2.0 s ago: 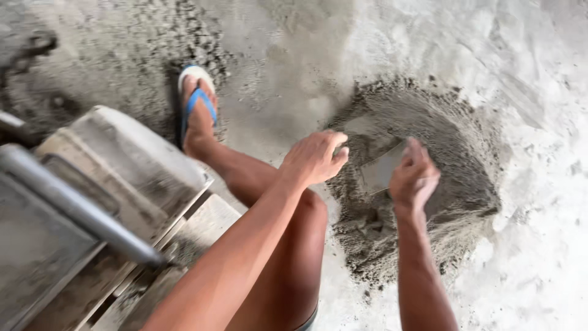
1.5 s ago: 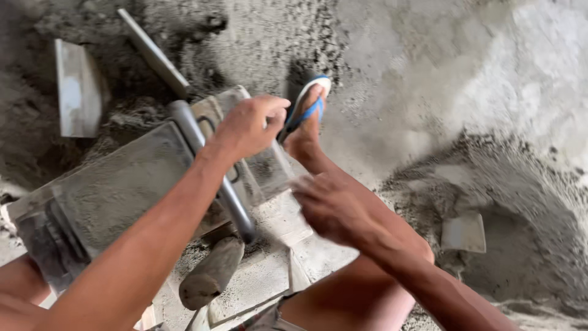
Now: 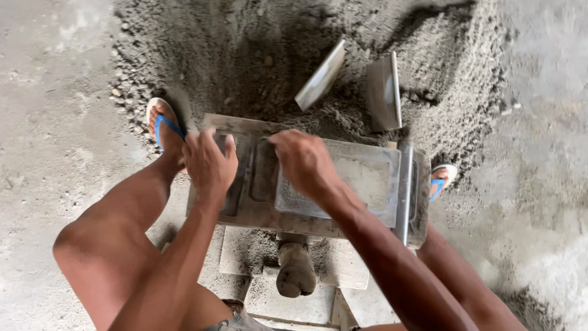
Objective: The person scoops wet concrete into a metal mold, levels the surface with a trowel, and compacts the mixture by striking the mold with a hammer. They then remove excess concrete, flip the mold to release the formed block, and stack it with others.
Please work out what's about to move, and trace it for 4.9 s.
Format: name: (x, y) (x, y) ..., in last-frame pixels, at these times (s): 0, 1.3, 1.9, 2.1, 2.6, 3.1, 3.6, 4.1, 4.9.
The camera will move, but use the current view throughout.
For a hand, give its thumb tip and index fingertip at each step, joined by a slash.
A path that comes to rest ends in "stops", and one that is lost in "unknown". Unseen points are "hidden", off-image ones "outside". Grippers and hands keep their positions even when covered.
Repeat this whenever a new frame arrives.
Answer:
metal press lid with raised grip: (225, 175) (366, 182) (364, 183) (359, 181) (337, 178) stops
steel pipe: (404, 193) (402, 210) (401, 226) (413, 227) (361, 213) (362, 213) (371, 198) (357, 218) (365, 218)
left hand: (234, 145)/(219, 133) (373, 206)/(370, 179) (373, 207)/(374, 170) (374, 208)/(371, 170) (327, 215)/(325, 161) stops
right hand: (284, 160)/(273, 149) (424, 217)/(413, 218) (427, 231)/(423, 220) (437, 222)/(431, 212) (360, 195)/(349, 217) (365, 193)/(353, 224) (361, 198)/(349, 216) (354, 195)/(344, 214) (366, 195)/(351, 226)

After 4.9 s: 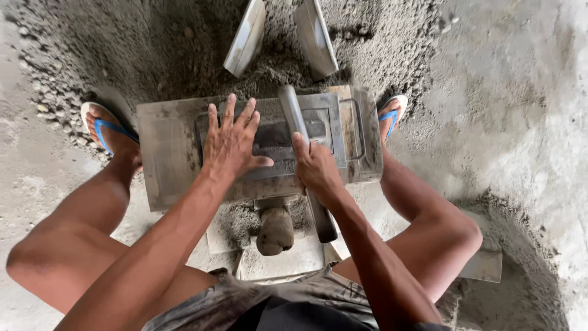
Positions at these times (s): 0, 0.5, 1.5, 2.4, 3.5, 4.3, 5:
rectangular metal mold with handles: (274, 137) (274, 137) (274, 137) (282, 136) (288, 246) (286, 254) (287, 224)
metal press lid with raised grip: (273, 135) (270, 137) (279, 135) (282, 135) (288, 247) (286, 259) (298, 279)
steel pipe: (308, 164) (296, 164) (333, 169) (364, 135) stops
left hand: (273, 168)/(256, 121) (274, 169)/(255, 120) (267, 146)/(240, 111) (211, 111)/(208, 120) (203, 229)/(215, 243) (193, 238)/(212, 249) (232, 229)/(232, 234)
right hand: (299, 142)/(295, 175) (287, 139)/(285, 171) (332, 149)/(321, 175) (353, 114)/(351, 111) (346, 210)/(333, 219) (366, 214)/(357, 231) (339, 219)/(340, 223)

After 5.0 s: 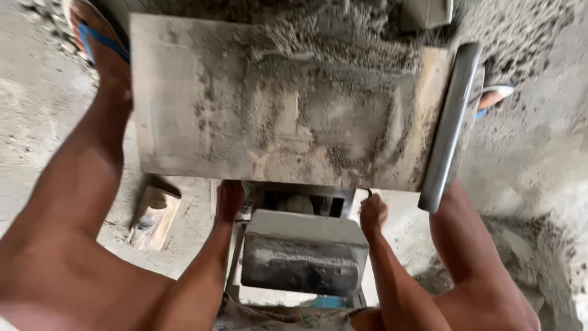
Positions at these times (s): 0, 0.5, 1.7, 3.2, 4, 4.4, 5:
metal press lid with raised grip: (301, 265) (310, 283) (89, 101) (107, 124) hidden hidden hidden
gray concrete block: (305, 230) (305, 230) (305, 230) (296, 210) hidden hidden hidden
left hand: (238, 193)/(237, 197) (275, 259)/(271, 251) (137, 89)/(89, 80) (155, 156)/(221, 159) unknown
right hand: (364, 210)/(364, 215) (405, 285)/(395, 261) (197, 178)/(166, 154) (365, 183)/(358, 186) unknown

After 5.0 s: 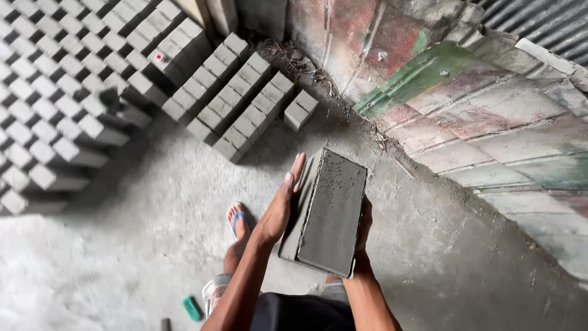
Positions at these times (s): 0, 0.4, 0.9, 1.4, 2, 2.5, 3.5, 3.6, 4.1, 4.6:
gray concrete block: (326, 213) (294, 97) (291, 127) (294, 139) (291, 140) (294, 143) (318, 148) (318, 148) hidden hidden
black rectangular base plate: hidden hidden hidden hidden hidden (286, 145) (352, 324) outside outside outside
left hand: (298, 175)/(309, 155) (270, 48)/(286, 60) (282, 107)/(285, 107) (284, 115)/(287, 115) (283, 108)/(284, 114) (277, 120)/(279, 123) (337, 259)/(331, 260) (339, 305)/(342, 307) outside outside
right hand: (364, 193)/(354, 181) (325, 90)/(316, 79) (304, 124)/(304, 122) (294, 144)/(292, 144) (289, 146)/(290, 149) (287, 147)/(285, 148) outside outside outside outside

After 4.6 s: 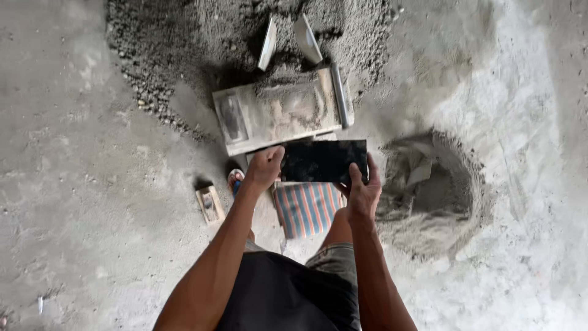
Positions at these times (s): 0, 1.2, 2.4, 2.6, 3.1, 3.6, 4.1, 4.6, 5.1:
rectangular metal mold with handles: (292, 163) (292, 163) (292, 163) (298, 169) (303, 134) (294, 109) stops
flat metal hand scraper: (267, 43) (267, 43) (267, 43) (267, 43) (267, 43) (267, 43) (267, 47) (272, 5) (246, 63)
flat metal hand scraper: (308, 40) (308, 40) (308, 40) (308, 40) (308, 40) (308, 40) (304, 44) (308, 10) (301, 49)
black rectangular base plate: (323, 161) (293, 109) (295, 111) (295, 111) (295, 111) (295, 111) hidden hidden hidden
left hand: (284, 154)/(280, 155) (280, 111)/(271, 111) (266, 166)/(257, 169) (263, 178)/(260, 178) (258, 136)/(264, 142) (252, 108)/(256, 115) (269, 51)/(261, 49) (267, 15)/(267, 17) (248, 66)/(245, 71)
right hand: (355, 171)/(370, 161) (315, 108)/(315, 99) (329, 156)/(330, 150) (328, 159)/(329, 159) (342, 116)/(343, 125) (335, 91)/(330, 98) (307, 42)/(310, 39) (311, 7)/(313, 6) (304, 48)/(307, 52)

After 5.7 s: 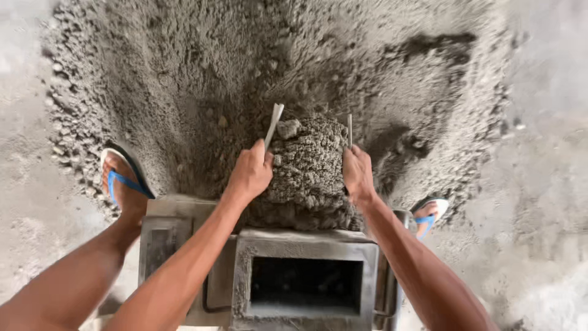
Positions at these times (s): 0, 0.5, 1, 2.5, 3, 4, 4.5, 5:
flat metal hand scraper: (270, 140) (279, 205) (286, 239) (226, 223) (264, 287) (183, 250) (221, 204) (196, 208)
flat metal hand scraper: (350, 147) (403, 213) (410, 277) (308, 222) (312, 326) (377, 241) (307, 193) (312, 211)
left hand: (272, 168)/(269, 167) (276, 239)/(268, 212) (271, 267)/(270, 252) (221, 247)/(213, 222) outside/(249, 296) (191, 273)/(190, 240) (214, 204)/(210, 220) (188, 212)/(189, 213)
right hand: (344, 171)/(342, 168) (388, 236)/(375, 232) (413, 297)/(394, 300) (309, 227)/(311, 213) outside/(316, 324) (403, 266)/(405, 268) (318, 192)/(313, 186) (322, 208)/(324, 210)

